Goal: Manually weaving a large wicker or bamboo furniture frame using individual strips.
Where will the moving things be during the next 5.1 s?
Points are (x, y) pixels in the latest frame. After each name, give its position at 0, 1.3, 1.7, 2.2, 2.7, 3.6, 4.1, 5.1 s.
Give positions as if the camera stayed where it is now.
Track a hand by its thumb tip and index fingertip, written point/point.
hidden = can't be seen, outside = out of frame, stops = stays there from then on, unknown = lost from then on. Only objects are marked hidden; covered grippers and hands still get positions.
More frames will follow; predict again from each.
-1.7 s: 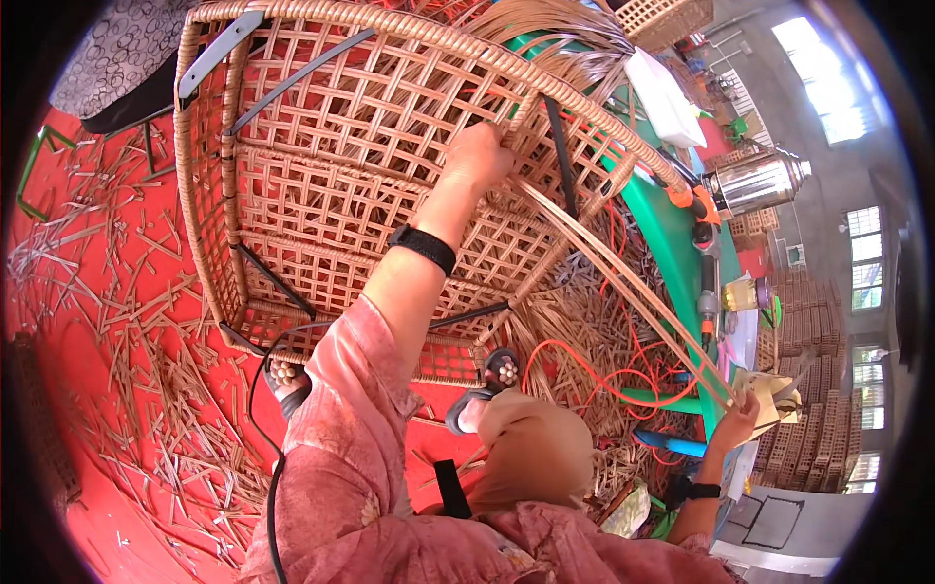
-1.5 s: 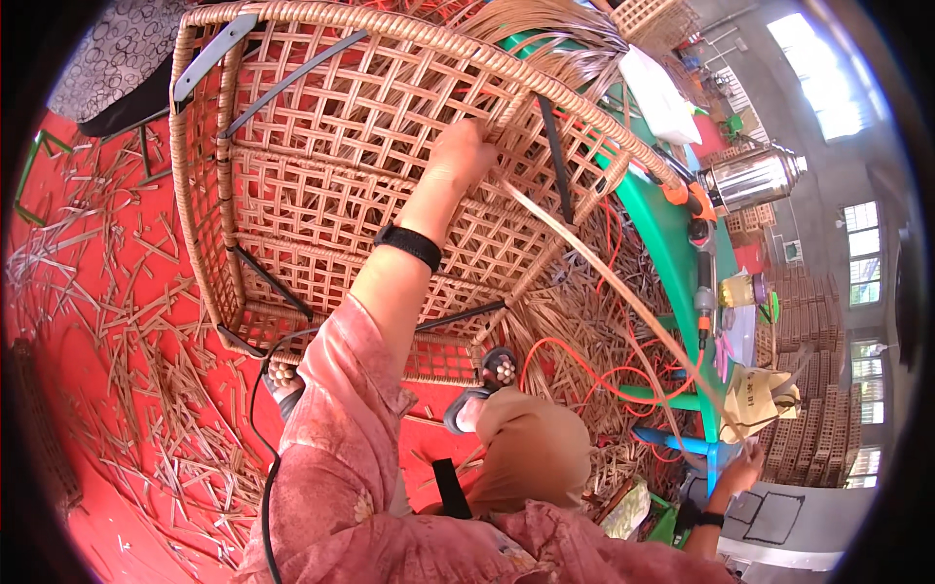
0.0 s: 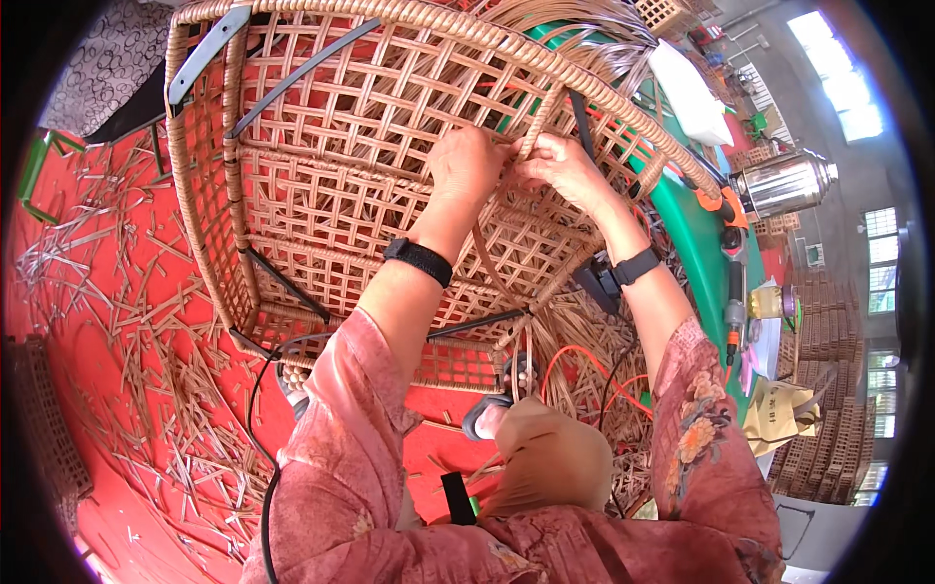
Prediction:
long flat tan wicker strip: (489, 266) (485, 217) (533, 215) (524, 236) (638, 243) (496, 200) (486, 200) (478, 246)
left hand: (512, 148)/(488, 151) (498, 147)/(495, 150) (503, 160)/(480, 163) (533, 173)/(507, 169) (517, 162)/(504, 153) (483, 163)/(486, 156) (493, 162)/(490, 167) (503, 185)/(496, 178)
right hand: (520, 163)/(512, 151) (511, 168)/(504, 145) (517, 178)/(507, 164) (525, 312)/(550, 300) (746, 351)/(752, 345) (585, 346)/(580, 319) (499, 180)/(493, 154) (482, 285)/(495, 275)

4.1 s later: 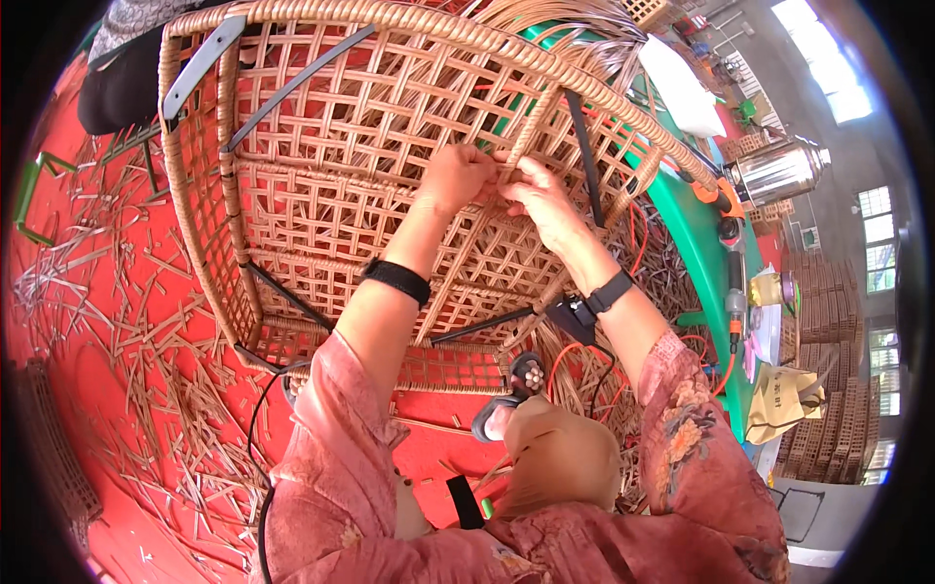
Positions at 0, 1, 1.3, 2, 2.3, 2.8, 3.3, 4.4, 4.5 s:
long flat tan wicker strip: (489, 204) (484, 251) (469, 240) (506, 230) (526, 222) (486, 234) (487, 236) (434, 229) (435, 229)
left hand: (495, 166)/(492, 171) (507, 189)/(498, 183) (497, 173)/(501, 163) (488, 170)/(470, 169) (525, 192)/(494, 188) (495, 180)/(496, 174) (487, 178)/(464, 179) (360, 225)/(360, 215) (368, 231)/(367, 221)
right hand: (503, 184)/(495, 158) (491, 289)/(503, 279) (518, 188)/(507, 163) (519, 207)/(526, 205) (521, 285)/(530, 279) (510, 187)/(502, 169) (515, 192)/(488, 174) (499, 191)/(493, 190) (501, 191)/(495, 190)

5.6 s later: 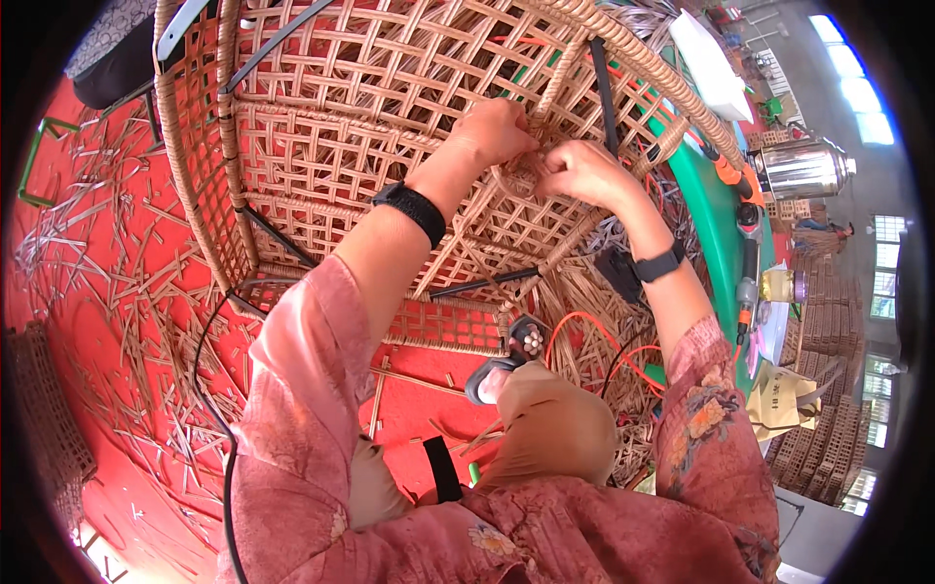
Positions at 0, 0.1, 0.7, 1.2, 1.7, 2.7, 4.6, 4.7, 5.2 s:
long flat tan wicker strip: (511, 187) (556, 176) (563, 237) (587, 269) (543, 170) (495, 249) (506, 189) (554, 192) (549, 272)
left hand: (531, 144)/(515, 133) (531, 144)/(513, 133) (533, 142)/(516, 133) (528, 140)/(511, 132) (530, 143)/(513, 134) (509, 149)/(511, 141) (523, 159)/(500, 148) (532, 168)/(506, 149) (503, 156)/(501, 144)
right hand: (543, 191)/(563, 182) (561, 213)/(583, 202) (603, 333)/(577, 316) (648, 411)/(631, 417) (567, 190)/(573, 170) (529, 142)/(527, 144) (511, 223)/(530, 217) (521, 258)/(546, 253) (614, 367)/(594, 382)

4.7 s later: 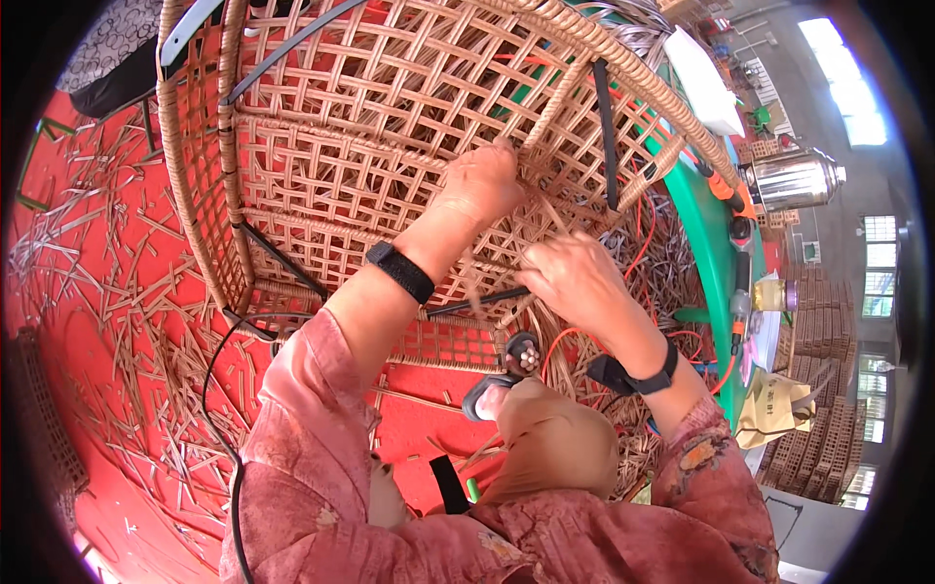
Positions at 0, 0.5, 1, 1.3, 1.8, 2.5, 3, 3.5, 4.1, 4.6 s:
long flat tan wicker strip: (549, 213) (542, 291) (479, 286) (484, 210) (441, 298) (459, 285) (528, 266) (498, 288) (475, 290) (460, 278)
left hand: (527, 189)/(500, 171) (498, 178)/(496, 166) (492, 169)/(495, 161) (495, 166)/(502, 160) (489, 154)/(480, 151) (493, 161)/(475, 151) (496, 199)/(487, 193) (489, 194)/(483, 190) (489, 180)/(475, 176) (485, 161)/(472, 156)
right hand: (518, 279)/(542, 273) (608, 382)/(588, 396) (576, 332)/(570, 336) (514, 167)/(516, 156) (511, 176)/(505, 164) (512, 201)/(529, 194) (557, 339)/(564, 339) (582, 351)/(577, 347) (505, 178)/(500, 180) (504, 191)/(492, 182)

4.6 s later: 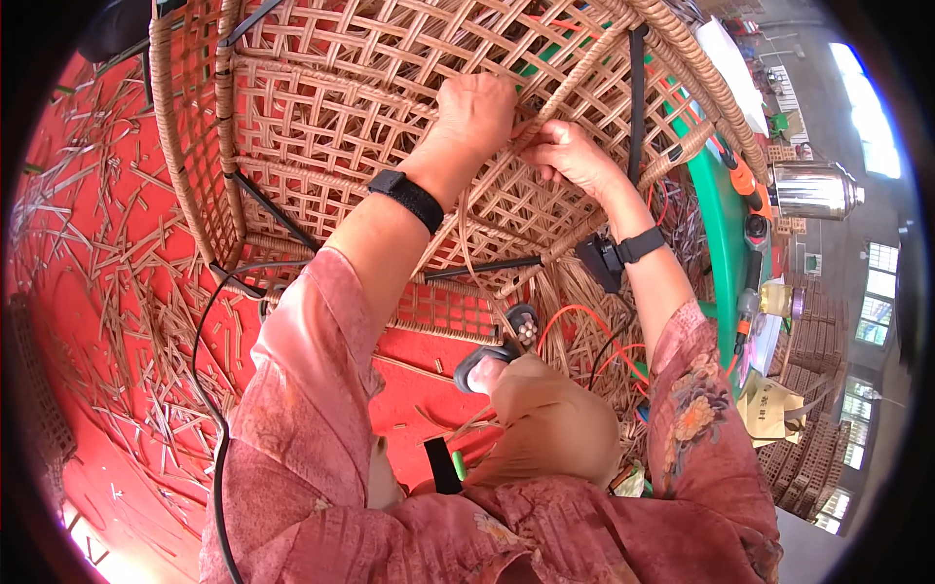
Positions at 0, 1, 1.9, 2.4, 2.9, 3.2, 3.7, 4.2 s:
long flat tan wicker strip: (467, 241) (485, 260) (476, 270) (462, 271) (499, 178) (508, 176) (454, 278) (512, 166)
left hand: (505, 120)/(491, 113) (533, 153)/(512, 154) (515, 166)/(515, 173) (499, 162)/(497, 162) (504, 187)/(496, 167) (510, 179)/(505, 167) (511, 169)/(502, 159) (521, 176)/(510, 163)
right hand: (523, 153)/(511, 142) (543, 216)/(554, 217) (559, 346)/(553, 338) (520, 157)/(527, 144) (497, 139)/(505, 150) (508, 140)/(510, 145) (514, 136)/(521, 146) (525, 136)/(533, 157)

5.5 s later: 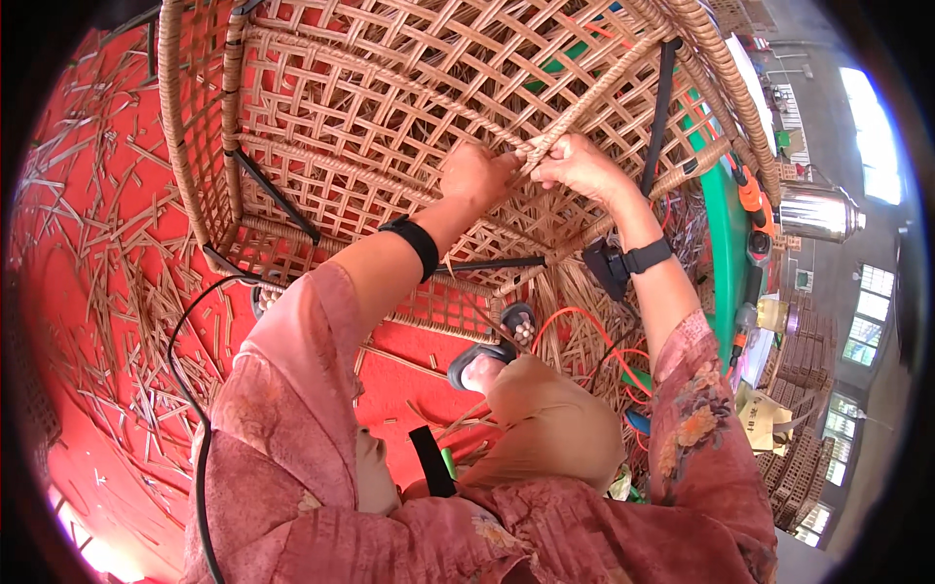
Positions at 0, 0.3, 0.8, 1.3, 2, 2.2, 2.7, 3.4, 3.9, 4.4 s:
long flat tan wicker strip: (467, 295) (464, 293) (454, 278) (454, 280) (448, 283) (525, 174) (539, 185) (521, 206) (535, 273) (480, 252)
left hand: (523, 160)/(500, 183) (522, 155)/(504, 179) (520, 160)/(500, 186) (501, 162)/(479, 185) (502, 178)/(479, 183) (514, 163)/(505, 155) (525, 171)/(521, 173) (563, 176)/(525, 168) (524, 157)/(518, 150) (513, 151)/(512, 155)
right hand: (533, 172)/(522, 160) (542, 168)/(540, 148) (532, 175)/(530, 160) (534, 170)/(526, 163) (528, 171)/(517, 167) (534, 178)/(534, 181) (565, 175)/(554, 183) (515, 238)/(515, 252) (611, 439)/(601, 449) (529, 181)/(526, 160)

